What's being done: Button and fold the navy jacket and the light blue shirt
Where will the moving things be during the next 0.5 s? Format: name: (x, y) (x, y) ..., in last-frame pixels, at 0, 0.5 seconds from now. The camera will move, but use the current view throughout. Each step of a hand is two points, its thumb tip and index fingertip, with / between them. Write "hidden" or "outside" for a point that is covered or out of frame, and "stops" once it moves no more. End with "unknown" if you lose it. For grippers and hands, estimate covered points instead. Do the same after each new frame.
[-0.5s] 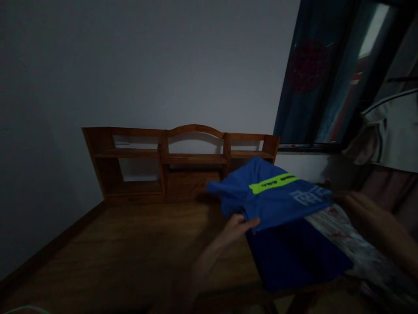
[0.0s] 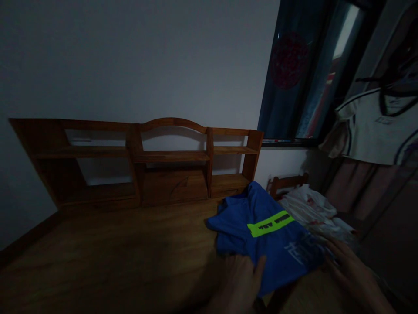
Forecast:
left hand: (267, 256)/(260, 271) (246, 222)/(243, 211)
right hand: (323, 256)/(315, 237) (276, 227)/(275, 213)

